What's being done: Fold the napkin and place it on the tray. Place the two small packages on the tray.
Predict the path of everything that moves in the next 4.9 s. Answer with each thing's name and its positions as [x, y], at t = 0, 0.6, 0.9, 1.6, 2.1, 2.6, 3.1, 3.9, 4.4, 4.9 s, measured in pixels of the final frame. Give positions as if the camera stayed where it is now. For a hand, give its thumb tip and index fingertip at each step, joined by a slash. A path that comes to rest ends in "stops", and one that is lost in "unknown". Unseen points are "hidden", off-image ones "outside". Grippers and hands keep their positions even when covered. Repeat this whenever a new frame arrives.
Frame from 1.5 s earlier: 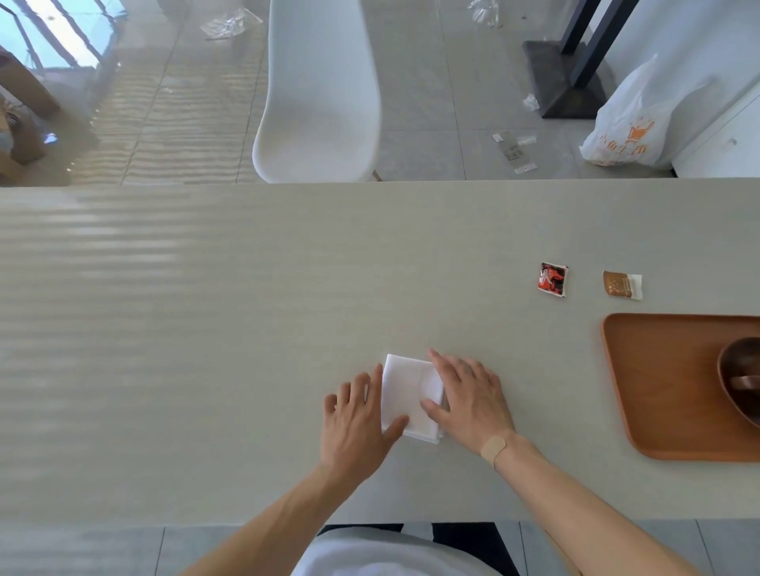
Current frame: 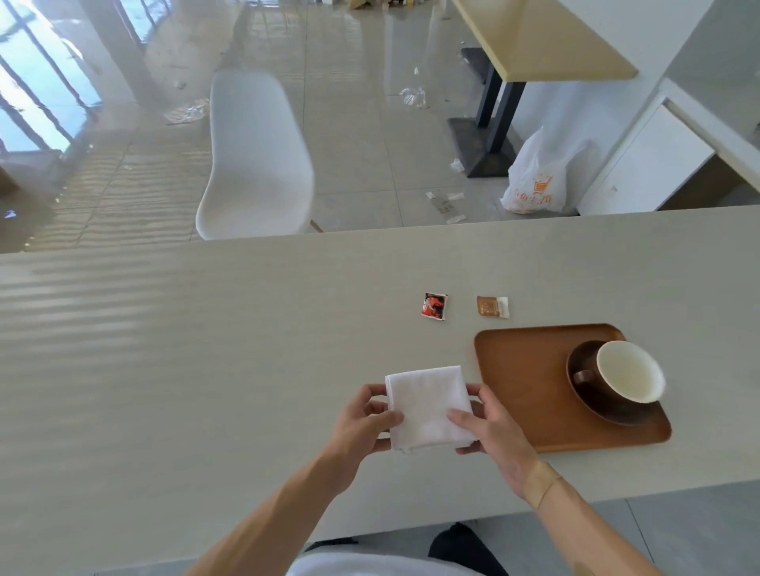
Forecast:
folded white napkin: [427, 409] [520, 417] [524, 417] [526, 418] [529, 416] [525, 418] [525, 417] [522, 418] [529, 415] [531, 416]
left hand: [401, 421]/[402, 398] [501, 425]/[492, 404] [505, 416]/[493, 397] [511, 420]/[491, 396] [530, 417]/[515, 387] [523, 425]/[503, 391] [525, 426]/[504, 390] [511, 458]/[509, 445] [507, 426]/[498, 416] [428, 317]/[421, 307]
right hand: [453, 410]/[457, 393] [555, 420]/[551, 393] [558, 426]/[552, 392] [557, 422]/[554, 391] [546, 428]/[539, 393] [539, 428]/[538, 388] [542, 429]/[540, 386] [583, 464]/[562, 437] [554, 425]/[549, 414] [510, 304]/[515, 303]

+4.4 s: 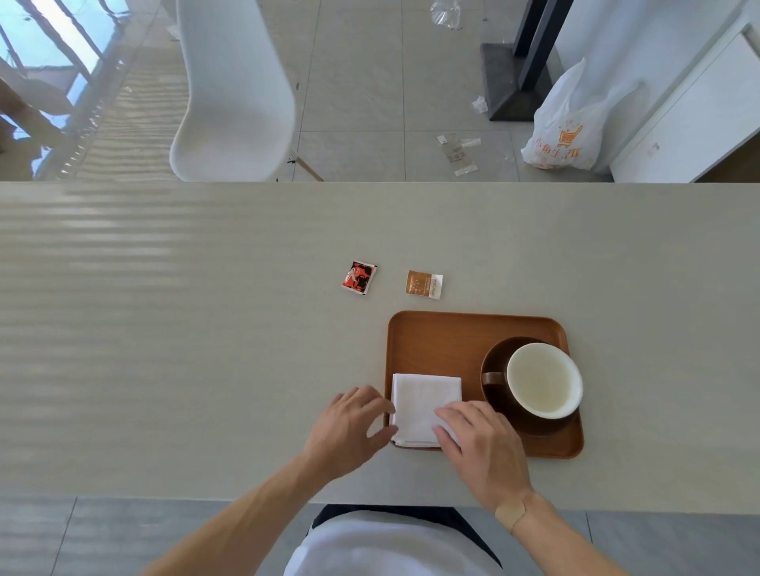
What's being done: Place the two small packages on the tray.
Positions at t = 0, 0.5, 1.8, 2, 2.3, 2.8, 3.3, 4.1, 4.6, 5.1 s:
red and black packet: [360, 277] [360, 277] [360, 279] [370, 285] [396, 320] [411, 343] stops
brown and white packet: [424, 285] [424, 285] [430, 279] [440, 277] [454, 314] [454, 346] [450, 341] [449, 340] [443, 344] [441, 344]
left hand: [391, 420]/[388, 407] [344, 290]/[343, 278] [353, 272]/[356, 264] [366, 280]/[368, 274] [389, 310]/[391, 306] [404, 323]/[409, 319] [407, 322]/[399, 317] [411, 350]/[410, 319] stops
right hand: [440, 426]/[440, 414] [435, 286]/[446, 284] [443, 281]/[440, 270] [452, 270]/[449, 266] [455, 300]/[454, 300] [455, 332]/[449, 332] [447, 322]/[445, 320] [447, 352]/[443, 318] [444, 357]/[440, 324] [441, 357]/[438, 323]

